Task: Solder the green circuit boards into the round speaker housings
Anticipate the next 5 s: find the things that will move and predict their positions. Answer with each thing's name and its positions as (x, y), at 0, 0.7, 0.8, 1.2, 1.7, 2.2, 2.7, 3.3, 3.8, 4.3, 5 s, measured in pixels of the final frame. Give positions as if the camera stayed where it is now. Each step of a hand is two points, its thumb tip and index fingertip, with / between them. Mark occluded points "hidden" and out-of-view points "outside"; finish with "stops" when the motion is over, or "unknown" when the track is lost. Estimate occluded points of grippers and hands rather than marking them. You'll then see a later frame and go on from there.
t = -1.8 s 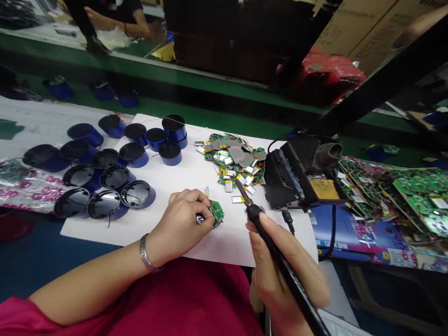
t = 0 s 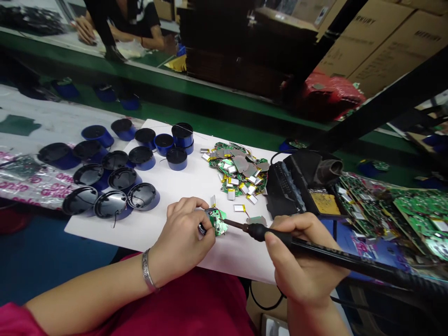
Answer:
black soldering iron: (298, 245) (292, 246) (291, 246) (289, 248) (289, 241) (249, 255) (254, 246) (246, 239) (251, 239) (268, 252) (286, 260)
round blue speaker housing: (209, 224) (209, 226) (209, 226) (209, 225) (209, 225) (211, 225) (221, 206) (221, 112) (213, 115) stops
green circuit board with battery: (218, 221) (218, 222) (218, 222) (219, 221) (219, 221) (219, 221) (225, 200) (224, 109) hidden hidden hidden
round blue speaker housing: (143, 197) (143, 197) (143, 197) (143, 197) (143, 197) (143, 197) (143, 197) (143, 197) (143, 197) (179, 210) hidden
left hand: (207, 227)/(210, 235) (207, 227)/(210, 234) (207, 227)/(210, 234) (207, 227)/(210, 234) (208, 227)/(210, 234) (209, 226)/(210, 234) (217, 213)/(211, 212) (226, 116)/(222, 109) (201, 144)/(193, 133) (172, 215)/(184, 202) (254, 225)/(253, 219)
right hand: (267, 230)/(276, 233) (253, 234)/(263, 238) (252, 234)/(262, 238) (251, 234)/(260, 240) (259, 229)/(264, 215) (234, 235)/(231, 227) (242, 234)/(246, 224) (238, 234)/(238, 223) (238, 232)/(241, 220) (251, 243)/(257, 234) unknown

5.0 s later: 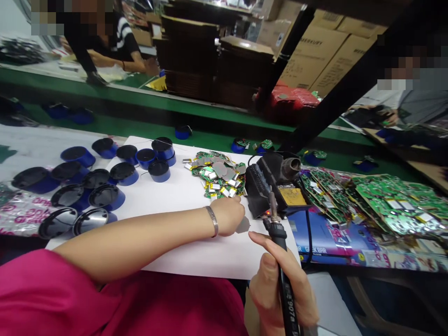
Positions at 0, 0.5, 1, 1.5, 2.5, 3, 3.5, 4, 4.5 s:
black soldering iron: (256, 251) (266, 254) (260, 249) (235, 246) (233, 243) (233, 240) (233, 238) stops
green circuit board with battery: (242, 225) (229, 214) (222, 213) (208, 217) (199, 223) stops
left hand: (236, 225)/(236, 220) (218, 208)/(214, 217) (185, 205)/(196, 195) (197, 238)/(199, 222) (200, 225)/(206, 226) (201, 226)/(206, 230) stops

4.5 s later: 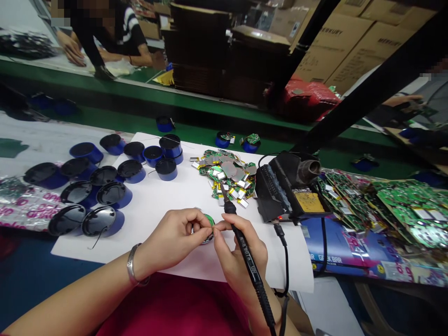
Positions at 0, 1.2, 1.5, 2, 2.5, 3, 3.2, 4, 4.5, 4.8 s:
black soldering iron: (244, 245) (246, 243) (246, 241) (246, 242) (243, 246) (268, 243) (286, 258) (263, 280) (267, 280) (262, 281)
left hand: (212, 231)/(212, 234) (211, 227)/(212, 234) (209, 225)/(211, 233) (206, 225)/(211, 233) (205, 225)/(210, 231) (207, 218)/(207, 226) (206, 218)/(207, 224) (203, 220)/(206, 225) stops
right hand: (220, 230)/(223, 217) (219, 229)/(226, 213) (218, 228)/(225, 213) (218, 228)/(225, 213) (218, 229)/(223, 215) (249, 229)/(254, 208) (270, 238)/(266, 233) (252, 267)/(253, 265) (254, 270)/(257, 262) (252, 268)/(251, 264)

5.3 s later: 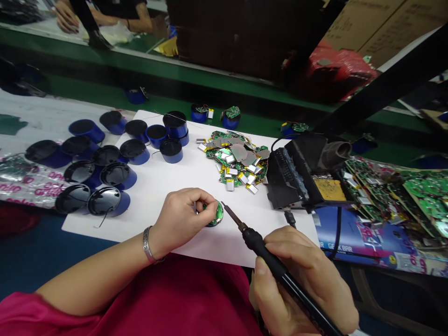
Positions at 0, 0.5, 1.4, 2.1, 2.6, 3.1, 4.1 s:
black soldering iron: (279, 270) (282, 247) (253, 225) (251, 223) (251, 223) (311, 237) (281, 283)
left hand: (211, 204)/(214, 208) (213, 202)/(214, 208) (215, 203)/(216, 207) (216, 204)/(216, 210) (217, 206)/(218, 211) (208, 216)/(210, 221) (206, 216)/(209, 223)
right hand: (261, 258)/(267, 249) (260, 232)/(270, 215) (229, 210)/(235, 193) (227, 211)/(233, 195) (227, 213)/(233, 196) (315, 237)/(300, 210) (260, 265)/(272, 273)

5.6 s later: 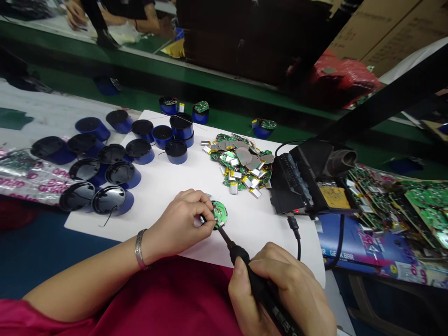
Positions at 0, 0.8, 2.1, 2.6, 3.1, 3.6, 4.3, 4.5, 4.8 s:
black soldering iron: (258, 282) (271, 251) (262, 250) (288, 243) (281, 243) (274, 244) (276, 253) (279, 233) (254, 247)
right hand: (238, 259)/(248, 275) (248, 234)/(254, 218) (240, 228)/(253, 211) (254, 227)/(265, 230) (245, 227)/(255, 233) (240, 224)/(249, 235) (240, 245)/(246, 242) (259, 218)/(257, 204) (237, 225)/(227, 212)

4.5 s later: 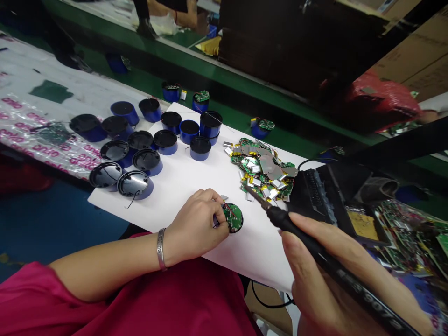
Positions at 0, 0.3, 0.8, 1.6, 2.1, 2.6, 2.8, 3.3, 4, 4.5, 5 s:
black soldering iron: (318, 254) (278, 260) (264, 262) (271, 249) (271, 240) (272, 243) (279, 251) (319, 272) (323, 271) (318, 258) (314, 255)
round blue speaker housing: (231, 218) (231, 218) (235, 221) (280, 104) (242, 102) (254, 93) stops
green circuit board with battery: (233, 217) (234, 217) (238, 220) (283, 99) (272, 92) (259, 83) stops
round blue speaker housing: (200, 148) (200, 148) (200, 148) (200, 148) (200, 148) (202, 146) (203, 146) (252, 223) stops
green circuit board with battery: hidden hidden hidden hidden hidden hidden hidden hidden (259, 164) (270, 209) (278, 200)
left hand: (220, 221)/(225, 228) (222, 221)/(225, 228) (224, 224)/(225, 225) (252, 124)/(261, 95) (248, 97)/(246, 82) (210, 155)/(196, 136) (209, 153)/(199, 140) (267, 206)/(254, 195) (261, 165)/(253, 174) (272, 209)/(286, 163) (272, 202)/(260, 202)
right hand: (293, 233)/(296, 219) (257, 234)/(255, 220) (249, 235)/(251, 225) (257, 230)/(268, 221) (258, 226)/(270, 219) (257, 230)/(270, 221) (261, 236)/(275, 229) (292, 249)/(311, 242) (299, 240)/(310, 228) (285, 219)/(297, 206) (285, 216)/(314, 212)

